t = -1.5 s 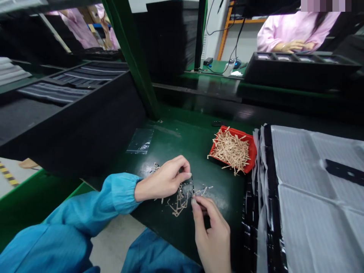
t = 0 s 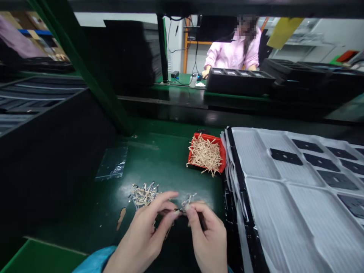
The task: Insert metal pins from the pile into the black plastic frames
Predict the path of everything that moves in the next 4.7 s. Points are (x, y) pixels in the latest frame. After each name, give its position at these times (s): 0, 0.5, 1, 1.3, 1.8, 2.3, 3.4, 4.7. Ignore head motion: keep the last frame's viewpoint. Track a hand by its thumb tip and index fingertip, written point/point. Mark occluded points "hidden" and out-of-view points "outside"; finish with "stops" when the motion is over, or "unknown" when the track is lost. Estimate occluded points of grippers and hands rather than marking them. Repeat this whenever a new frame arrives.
black plastic frame: (286, 157) (273, 153) (240, 132) (165, 214) (160, 240) (163, 256) outside outside
small metal pin strip: (179, 210) (188, 202) (196, 218) (180, 230) (173, 235) (176, 246) hidden hidden
left hand: (220, 208)/(225, 194) (340, 155)/(328, 145) (303, 138)/(300, 139) (229, 194)/(228, 197) (225, 232)/(231, 230) (230, 249)/(238, 245) outside (243, 255)/(242, 264)
right hand: (238, 207)/(234, 219) (242, 210)/(240, 201) (256, 219)/(252, 220) (242, 218)/(241, 222) (229, 226)/(231, 234) (235, 239)/(237, 249) outside outside/(257, 269)

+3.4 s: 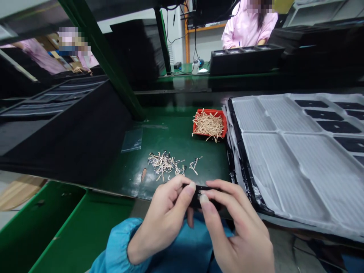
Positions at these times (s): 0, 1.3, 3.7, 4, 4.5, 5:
black plastic frame: (200, 196) (212, 175) (233, 146) (234, 152) (193, 141) (209, 107)
left hand: (245, 182)/(246, 196) (246, 177)/(246, 184) (251, 169)/(258, 163) (251, 169)/(255, 169) (227, 139)/(226, 143) (236, 115)/(235, 112)
right hand: (256, 200)/(252, 195) (265, 193)/(254, 178) unknown

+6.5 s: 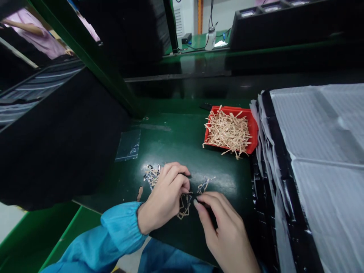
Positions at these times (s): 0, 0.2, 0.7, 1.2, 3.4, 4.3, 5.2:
black plastic frame: hidden hidden hidden outside (326, 57) (194, 226) (187, 233)
small metal pin strip: (191, 193) (194, 198) (199, 201) (159, 174) hidden (198, 224) (193, 232)
left hand: (226, 181)/(235, 190) (232, 185)/(239, 197) (246, 199)/(250, 198) (203, 173)/(208, 174) outside (258, 227)/(263, 223) (245, 235)/(256, 231)
right hand: (251, 202)/(245, 202) (253, 202)/(244, 205) (255, 206)/(247, 210) (273, 177)/(275, 160) unknown

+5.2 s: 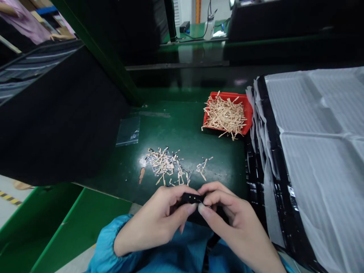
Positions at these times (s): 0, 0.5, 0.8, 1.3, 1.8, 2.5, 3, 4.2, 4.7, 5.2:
black plastic frame: (193, 199) (196, 197) (195, 193) (195, 193) (191, 185) (187, 184) (198, 195) (211, 217) (206, 207) (208, 214)
small metal pin strip: (197, 201) (195, 194) (194, 190) (193, 190) hidden hidden hidden hidden hidden hidden
left hand: (244, 201)/(254, 199) (240, 186)/(242, 207) (238, 183)/(235, 204) (234, 184)/(232, 203) (227, 172)/(235, 189) (243, 172)/(235, 181) (247, 185)/(245, 193) (264, 221)/(266, 223) (263, 219)/(265, 221) (265, 235)/(264, 230)
right hand: (250, 204)/(252, 212) (248, 205)/(248, 212) (245, 199)/(244, 205) (245, 201)/(242, 204) (257, 198)/(252, 195) (249, 203)/(245, 208) (264, 198)/(259, 192) unknown

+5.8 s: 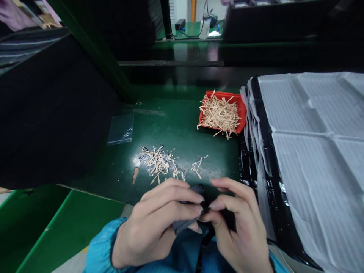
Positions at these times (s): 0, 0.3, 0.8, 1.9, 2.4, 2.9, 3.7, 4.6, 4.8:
black plastic frame: (192, 209) (191, 217) (198, 223) (198, 231) (204, 223) (210, 223) (171, 85) (199, 83) (199, 83)
left hand: (246, 214)/(254, 214) (255, 218)/(254, 214) (260, 223)/(258, 221) (260, 229)/(258, 228) (253, 238)/(254, 230) (257, 235)/(263, 227) (250, 83)/(248, 76) (239, 158)/(243, 162) (237, 161)/(243, 159)
right hand: (262, 199)/(262, 208) (265, 201)/(263, 212) (270, 206)/(256, 217) (263, 215)/(256, 230) (271, 227)/(268, 226) unknown

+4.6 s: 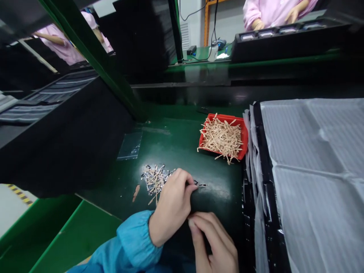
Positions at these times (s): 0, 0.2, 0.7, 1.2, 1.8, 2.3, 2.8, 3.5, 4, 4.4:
small metal pin strip: (200, 184) (198, 182) (197, 192) (195, 190) (196, 193) (198, 193) (194, 196) (184, 180) (203, 178) hidden
left hand: (238, 181)/(242, 186) (235, 184)/(241, 184) (230, 188)/(239, 196) (230, 182)/(237, 188) (235, 193)/(242, 200) (235, 199)/(244, 205) (241, 202)/(239, 203) (219, 178)/(216, 182) (328, 168)/(320, 171) outside
right hand: (247, 223)/(237, 224) (251, 215)/(246, 208) (253, 202)/(246, 196) (250, 205)/(243, 204) (251, 205)/(243, 200) (252, 206)/(244, 197) (248, 211)/(239, 203) (243, 180)/(247, 169) (254, 203)/(250, 192) (253, 209)/(247, 199)

